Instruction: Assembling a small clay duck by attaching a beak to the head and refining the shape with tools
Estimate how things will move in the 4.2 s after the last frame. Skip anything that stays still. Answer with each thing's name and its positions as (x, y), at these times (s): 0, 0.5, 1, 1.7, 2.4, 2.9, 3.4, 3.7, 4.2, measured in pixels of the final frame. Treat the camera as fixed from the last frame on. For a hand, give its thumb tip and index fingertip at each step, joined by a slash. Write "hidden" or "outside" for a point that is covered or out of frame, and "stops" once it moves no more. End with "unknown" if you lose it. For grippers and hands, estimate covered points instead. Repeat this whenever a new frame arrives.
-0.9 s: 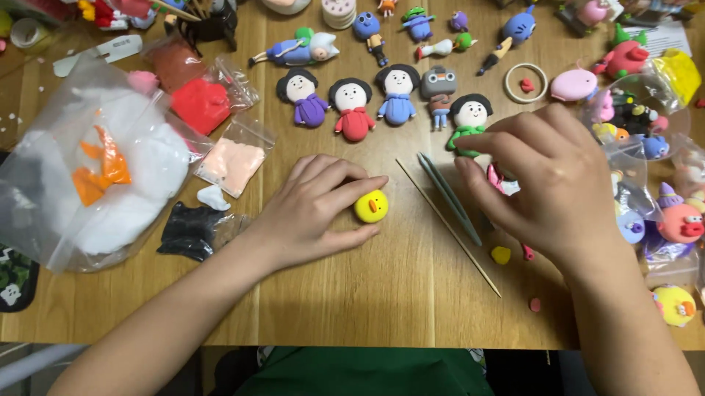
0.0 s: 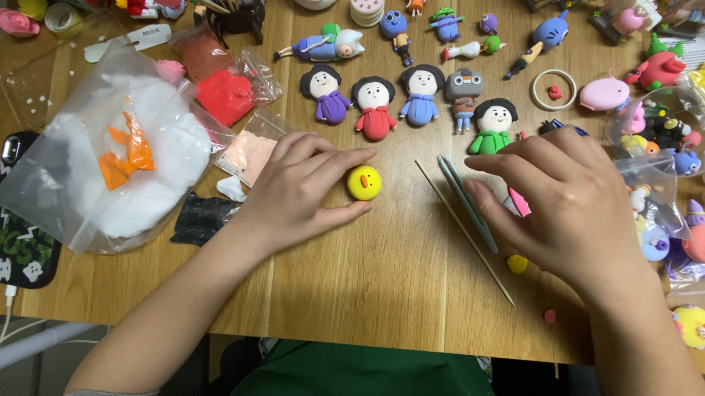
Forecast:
small yellow clay piece: (517, 264) (517, 264) (517, 263) (377, 297) (413, 245) (378, 265) (407, 205) (408, 203) (385, 250)
small white clay piece: (231, 188) (231, 188) (231, 188) (231, 188) (228, 192) (347, 263) (339, 247) (339, 252) (349, 264)
left hand: (369, 206)/(370, 153) (310, 171)/(294, 108) (301, 153)/(292, 131) (375, 299)/(386, 277) (242, 207)/(215, 173) (357, 266)/(345, 254) (348, 251)/(342, 242) (351, 256)/(343, 249) (361, 271)/(351, 256)
right hand: (474, 178)/(476, 163) (650, 95)/(643, 85) (514, 278)/(527, 254) (398, 285)/(384, 286) (420, 247)/(422, 229) (400, 253)/(396, 246) (418, 233)/(424, 207) (402, 214)/(414, 199) (400, 247)/(405, 225)

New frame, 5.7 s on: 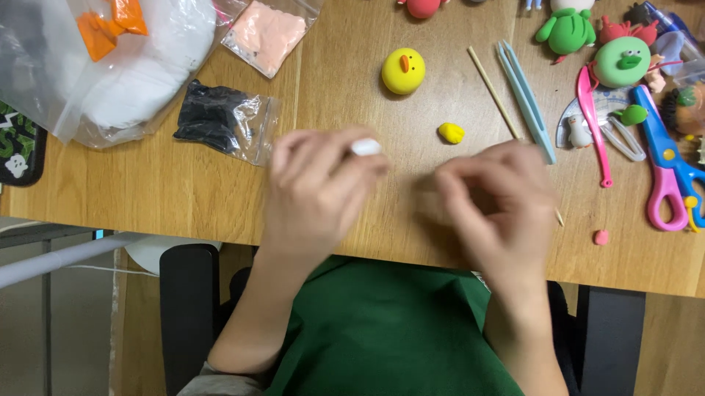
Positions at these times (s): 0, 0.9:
small white clay piece: (365, 146) (302, 105)
left hand: (382, 167)/(388, 161) (395, 157)/(411, 127)
right hand: (437, 176)/(439, 172) (488, 167)/(472, 158)

